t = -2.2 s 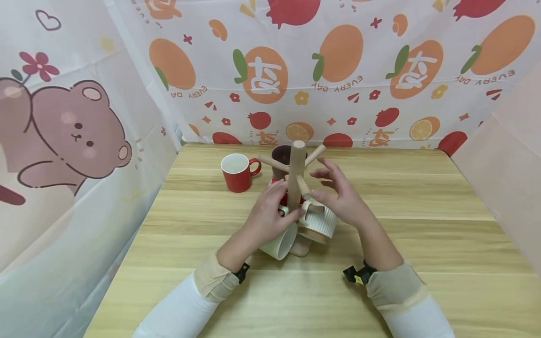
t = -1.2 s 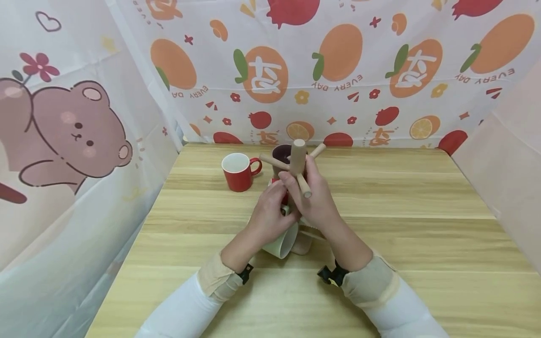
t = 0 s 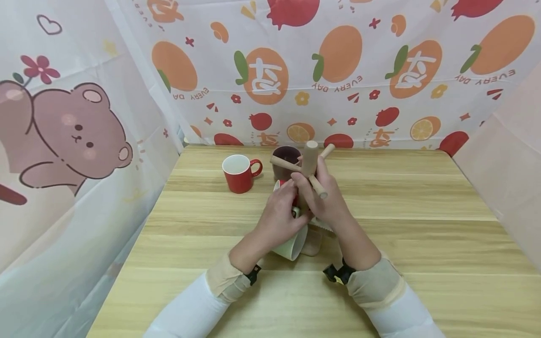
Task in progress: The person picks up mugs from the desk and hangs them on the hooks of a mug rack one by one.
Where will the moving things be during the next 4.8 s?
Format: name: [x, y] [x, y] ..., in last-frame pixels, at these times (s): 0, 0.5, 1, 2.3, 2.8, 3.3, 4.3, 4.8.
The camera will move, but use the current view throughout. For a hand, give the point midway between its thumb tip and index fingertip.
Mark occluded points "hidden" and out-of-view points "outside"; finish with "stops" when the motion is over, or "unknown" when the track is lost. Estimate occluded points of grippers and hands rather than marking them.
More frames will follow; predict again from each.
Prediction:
large red mug: [238, 174] [238, 174] [238, 174] [244, 177] [245, 177] [245, 160] [247, 175] [271, 199]
left hand: [296, 199] [265, 180] [244, 151] [237, 168] [233, 165] [224, 147] [213, 160] [224, 180]
right hand: [283, 167] [283, 167] [284, 169] [285, 171] [286, 171] [285, 171] [286, 171] [302, 171]

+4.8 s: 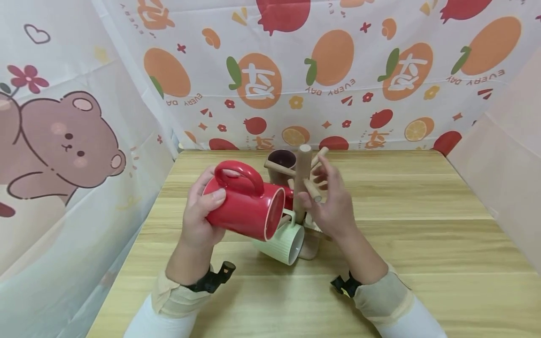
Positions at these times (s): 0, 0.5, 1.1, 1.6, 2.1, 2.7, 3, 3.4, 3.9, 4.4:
large red mug: [245, 207] [271, 230] [291, 238] [309, 236] [311, 227] [308, 216] [308, 216] [309, 216] [310, 215] [312, 213]
left hand: [215, 185] [241, 206] [265, 214] [284, 233] [290, 218] [287, 209] stops
right hand: [294, 174] [323, 236] [294, 253] [315, 237] [315, 227] [309, 214] [308, 213] [308, 211] [306, 199] [307, 197]

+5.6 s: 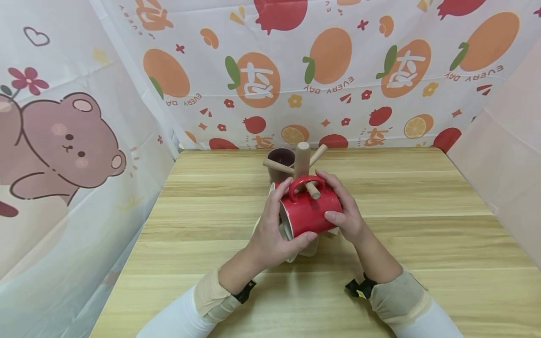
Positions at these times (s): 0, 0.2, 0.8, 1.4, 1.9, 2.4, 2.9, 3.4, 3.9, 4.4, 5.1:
large red mug: [311, 211] [311, 211] [311, 211] [311, 211] [311, 211] [310, 211] [310, 211] [308, 211] [311, 210] [317, 210] [330, 213]
wooden mug rack: [302, 171] [302, 171] [302, 171] [302, 171] [302, 171] [300, 171] [299, 171] [299, 169] [300, 170] [308, 170] [324, 171]
left hand: [289, 208] [289, 207] [289, 207] [288, 207] [288, 206] [287, 205] [284, 203] [285, 202] [290, 203] [296, 201] [307, 200]
right hand: [306, 192] [306, 192] [306, 193] [321, 164] [299, 158] [282, 167] [279, 167] [284, 168] [286, 170] [294, 168] [309, 168]

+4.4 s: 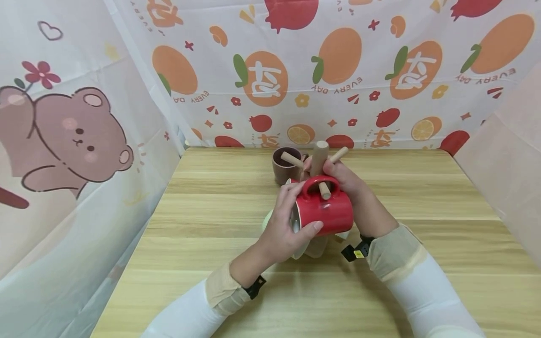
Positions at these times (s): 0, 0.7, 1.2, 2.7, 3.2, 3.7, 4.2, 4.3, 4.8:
large red mug: [324, 210] [337, 213] stops
purple mug: [287, 166] [287, 166] [287, 166] [287, 166] [287, 166] [306, 169] [304, 167] stops
wooden mug rack: [317, 170] [334, 171] stops
left hand: [303, 201] [314, 200] [313, 200] [299, 153] [298, 154] [292, 160] stops
right hand: [302, 167] [317, 168] [320, 168] [325, 169] [325, 171] [323, 169] [321, 172] [321, 171] [326, 173]

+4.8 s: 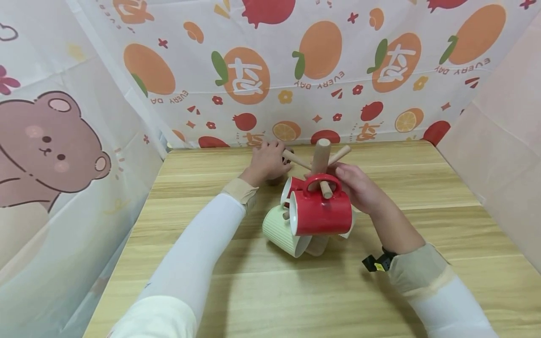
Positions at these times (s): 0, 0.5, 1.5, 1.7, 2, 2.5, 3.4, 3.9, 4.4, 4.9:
purple mug: [280, 166] [280, 165] [266, 166] [256, 168] [240, 175] [243, 189] [305, 207] [339, 208] [354, 202] [351, 204]
left hand: [274, 157] [274, 157] [247, 150] [235, 150] [217, 157] [215, 171] [269, 188] [307, 198] [308, 203] [312, 207]
right hand: [310, 171] [316, 177] [317, 180] [317, 180] [317, 181] [319, 180] [332, 206] [340, 198] [347, 195] [349, 209]

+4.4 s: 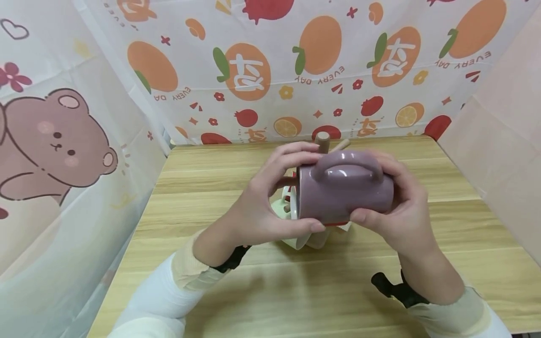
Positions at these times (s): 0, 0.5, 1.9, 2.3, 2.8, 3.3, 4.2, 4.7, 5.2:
purple mug: [345, 188] [344, 192] [254, 129] [251, 134] [266, 153] [277, 162] [286, 169] stops
left hand: [305, 193] [308, 196] [226, 139] [230, 138] [251, 154] [263, 163] [272, 171] stops
right hand: [342, 185] [343, 198] [275, 119] [285, 125] [279, 140] [277, 144] [297, 146] [306, 149] [318, 158]

